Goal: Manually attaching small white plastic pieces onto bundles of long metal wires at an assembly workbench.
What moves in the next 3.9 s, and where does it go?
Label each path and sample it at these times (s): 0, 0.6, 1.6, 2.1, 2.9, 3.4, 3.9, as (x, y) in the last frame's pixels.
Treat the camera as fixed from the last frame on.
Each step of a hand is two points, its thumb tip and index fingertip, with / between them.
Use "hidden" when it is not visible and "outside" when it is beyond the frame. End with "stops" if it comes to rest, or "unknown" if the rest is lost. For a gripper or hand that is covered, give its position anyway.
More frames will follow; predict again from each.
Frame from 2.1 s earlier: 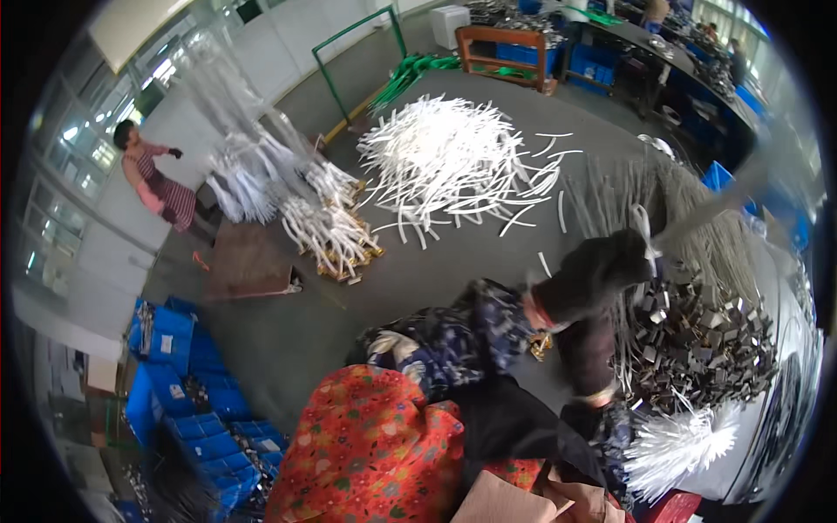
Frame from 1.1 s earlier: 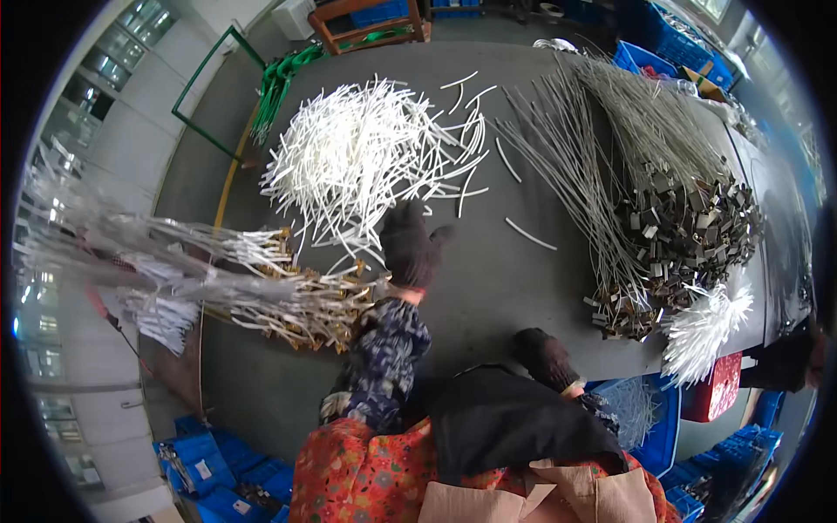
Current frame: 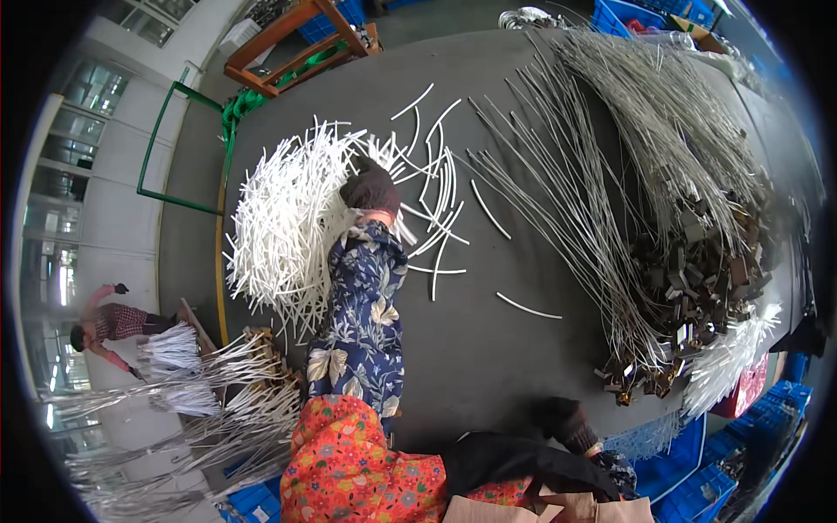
handful of white plastic sleeves: (386, 177) (395, 236) (480, 342) (484, 421) (484, 404) (426, 270) (448, 286)
left hand: (394, 188)/(359, 164) (406, 234)/(399, 218) (492, 354)/(501, 349) (490, 427)/(509, 417) (487, 409)/(512, 398) (445, 269)/(438, 252) (471, 296)/(475, 293)
right hand: (535, 415)/(534, 416) (540, 401)/(538, 401) (520, 319)/(495, 315) (491, 374)/(473, 363) (497, 355)/(467, 360) (564, 401)/(558, 390) (620, 388)/(628, 379)

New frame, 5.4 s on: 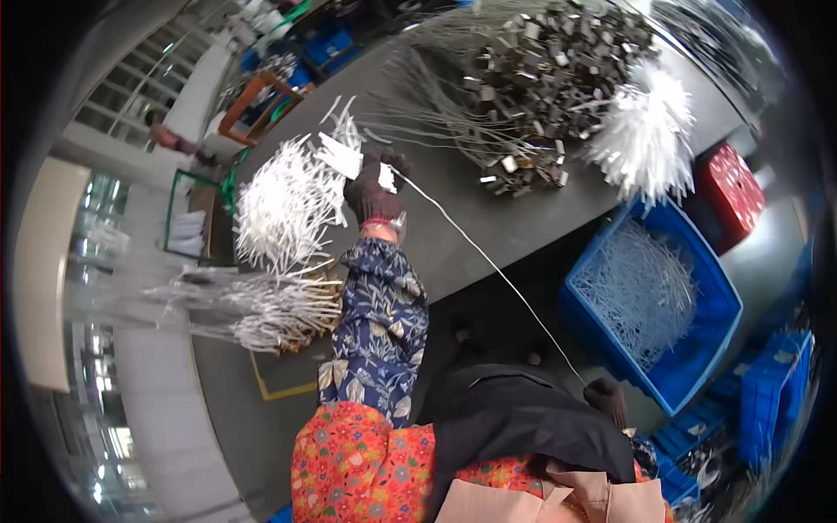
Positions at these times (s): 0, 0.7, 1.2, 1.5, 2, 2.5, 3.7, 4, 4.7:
handful of white plastic sleeves: (356, 165) (498, 255) (434, 220) (412, 210) (432, 159) (429, 174) (441, 202) (467, 208) (402, 123)
long wire with metal end block: (481, 255) (499, 249) (419, 192) (388, 178) (388, 178) (388, 178) (388, 178) (388, 178) hidden
long wire with metal end block: hidden hidden hidden (456, 130) (441, 152) (405, 146) stops
long wire with metal end block: hidden hidden hidden hidden hidden (474, 134) (491, 239) (508, 258) (520, 263)
left hand: (376, 151)/(379, 153) (518, 272)/(526, 266) (448, 228)/(449, 236) (427, 220)/(427, 228) (444, 154)/(455, 162) (446, 179)/(443, 185) (451, 194)/(469, 198) (480, 204)/(492, 211) (417, 111)/(427, 116)
right hand: (587, 393)/(587, 391) (575, 376)/(577, 375) (478, 280)/(491, 241) (542, 191)/(551, 171) (497, 243)/(511, 211) (549, 176)/(560, 156) (507, 275)/(516, 276) (578, 374)/(576, 385) (601, 395)/(598, 406)

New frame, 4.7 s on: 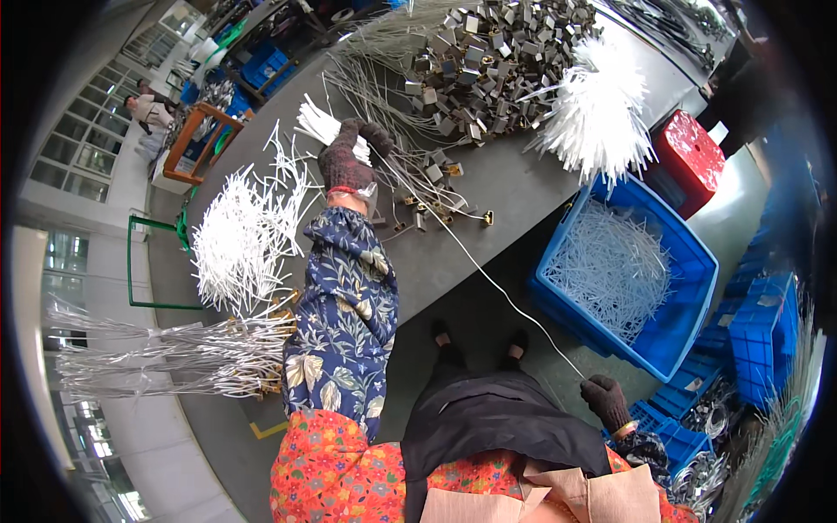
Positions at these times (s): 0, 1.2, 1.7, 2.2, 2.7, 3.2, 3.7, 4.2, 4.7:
handful of white plastic sleeves: (335, 133) (341, 222) (343, 219) (344, 189) (304, 185) (337, 235) (336, 236) (346, 238) (329, 235)
long wire with metal end block: (477, 265) (406, 271) hidden hidden hidden hidden (292, 225) stops
long wire with metal end block: hidden hidden (383, 238) (449, 273) (437, 285) (403, 282) (314, 211) stops
long wire with metal end block: hidden hidden hidden hidden hidden hidden (374, 156) (382, 160) (430, 239)
left hand: (349, 118)/(360, 121) (358, 217)/(367, 215) (367, 224)/(375, 230) (355, 180)/(367, 180) (318, 169)/(334, 169) (353, 229)/(368, 228) (354, 243)/(356, 251) (356, 245)/(352, 252) (349, 247)/(352, 250)
right hand: (586, 384)/(584, 394) (539, 332)/(539, 345) (483, 231)/(490, 214) (574, 394)/(580, 401) (565, 388)/(567, 397) (535, 358)/(541, 356) (417, 238)/(415, 209) (428, 227)/(430, 208) (556, 247)/(565, 240)

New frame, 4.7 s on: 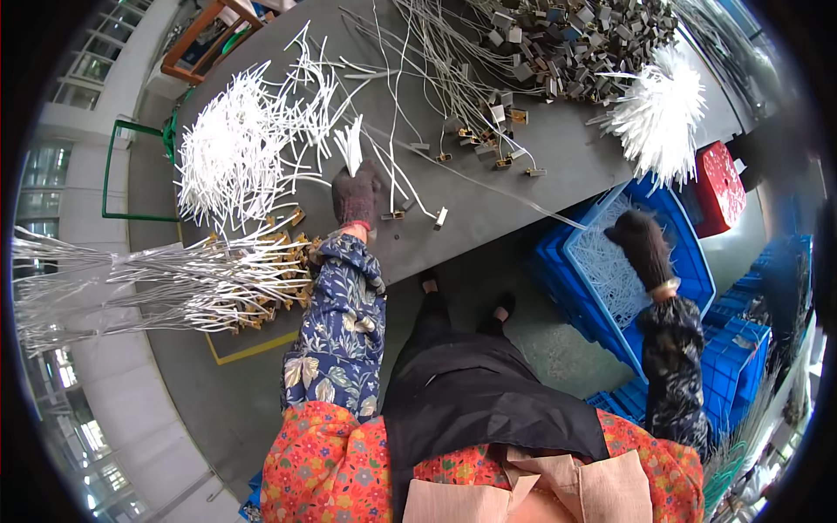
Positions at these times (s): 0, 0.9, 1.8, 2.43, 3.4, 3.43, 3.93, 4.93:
handful of white plastic sleeves: (352, 154) (350, 151) (344, 162) (404, 140) (378, 93) (396, 104) (340, 115) (387, 171)
long wire with metal end block: (484, 186) (498, 261) (432, 214) (371, 99) hidden hidden hidden hidden
long wire with metal end block: hidden hidden hidden (423, 96) (466, 261) (451, 274) (462, 262) (372, 138)
left hand: (373, 172)/(375, 176) (366, 138)/(381, 138) (375, 163)/(387, 164) (421, 134)/(438, 143) (398, 86)/(412, 93) (414, 99)/(428, 107) (356, 101)/(372, 106) (400, 191)/(397, 196)
right hand: (604, 231)/(613, 226) (601, 365)/(603, 372) (539, 286)/(537, 284) (444, 206)/(442, 194) (572, 363)/(575, 361) (568, 364)/(571, 361) (578, 363)/(584, 362) (435, 237)/(434, 208)

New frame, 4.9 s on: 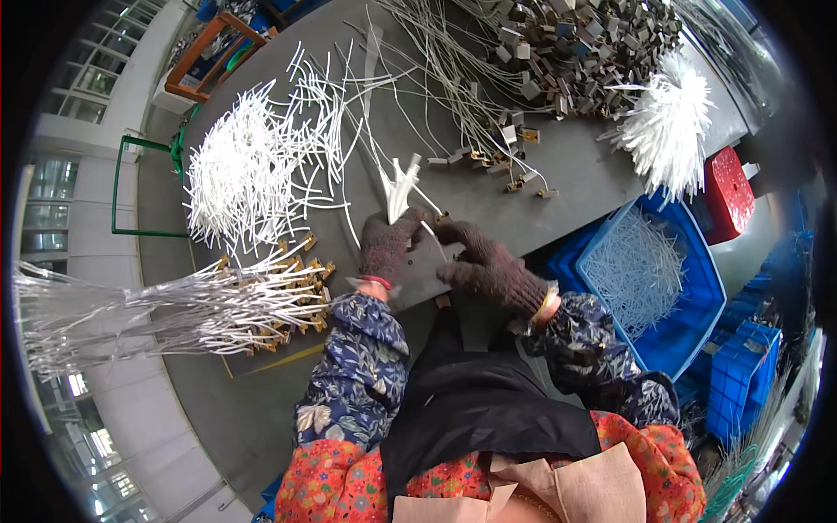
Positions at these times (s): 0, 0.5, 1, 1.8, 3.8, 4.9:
handful of white plastic sleeves: (398, 196) (430, 175) (431, 121) (491, 209) (372, 169) (386, 143)
long wire with metal end block: hidden (449, 155) (540, 263) (499, 197) (422, 125) hidden
left hand: (412, 216)/(408, 221) (429, 166)/(447, 169) (454, 117)/(472, 132) (519, 231)/(517, 230) (407, 181)/(414, 178) (406, 131)/(426, 136)
right hand: (448, 264)/(446, 234) (484, 251)/(481, 234) (580, 418)/(590, 412) (565, 342)/(570, 329) (570, 363)/(574, 364) (572, 407)/(577, 399)

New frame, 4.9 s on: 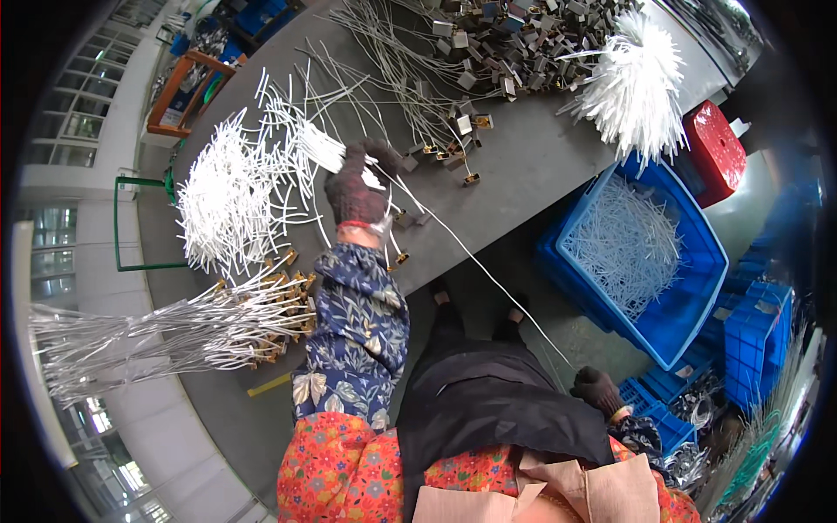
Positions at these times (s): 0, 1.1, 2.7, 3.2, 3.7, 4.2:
handful of white plastic sleeves: (336, 157) (365, 205) (454, 230) (345, 199) (338, 196) (428, 184)
long wire with metal end block: (471, 258) (371, 208) (356, 161) hidden hidden hidden
long wire with metal end block: hidden hidden (467, 232) (348, 153) hidden hidden
long wire with metal end block: hidden hidden hidden hidden (366, 127) (478, 225)
left hand: (352, 142)/(373, 143) (390, 204)/(395, 210) (441, 244)/(442, 238) (358, 215)/(357, 219) (354, 185)/(371, 186) (446, 181)/(453, 182)
right hand: (571, 391)/(576, 383) (477, 297)/(480, 269) (566, 365)/(569, 363) (421, 226)/(420, 200) (426, 202)/(425, 193) (568, 350)/(574, 353)

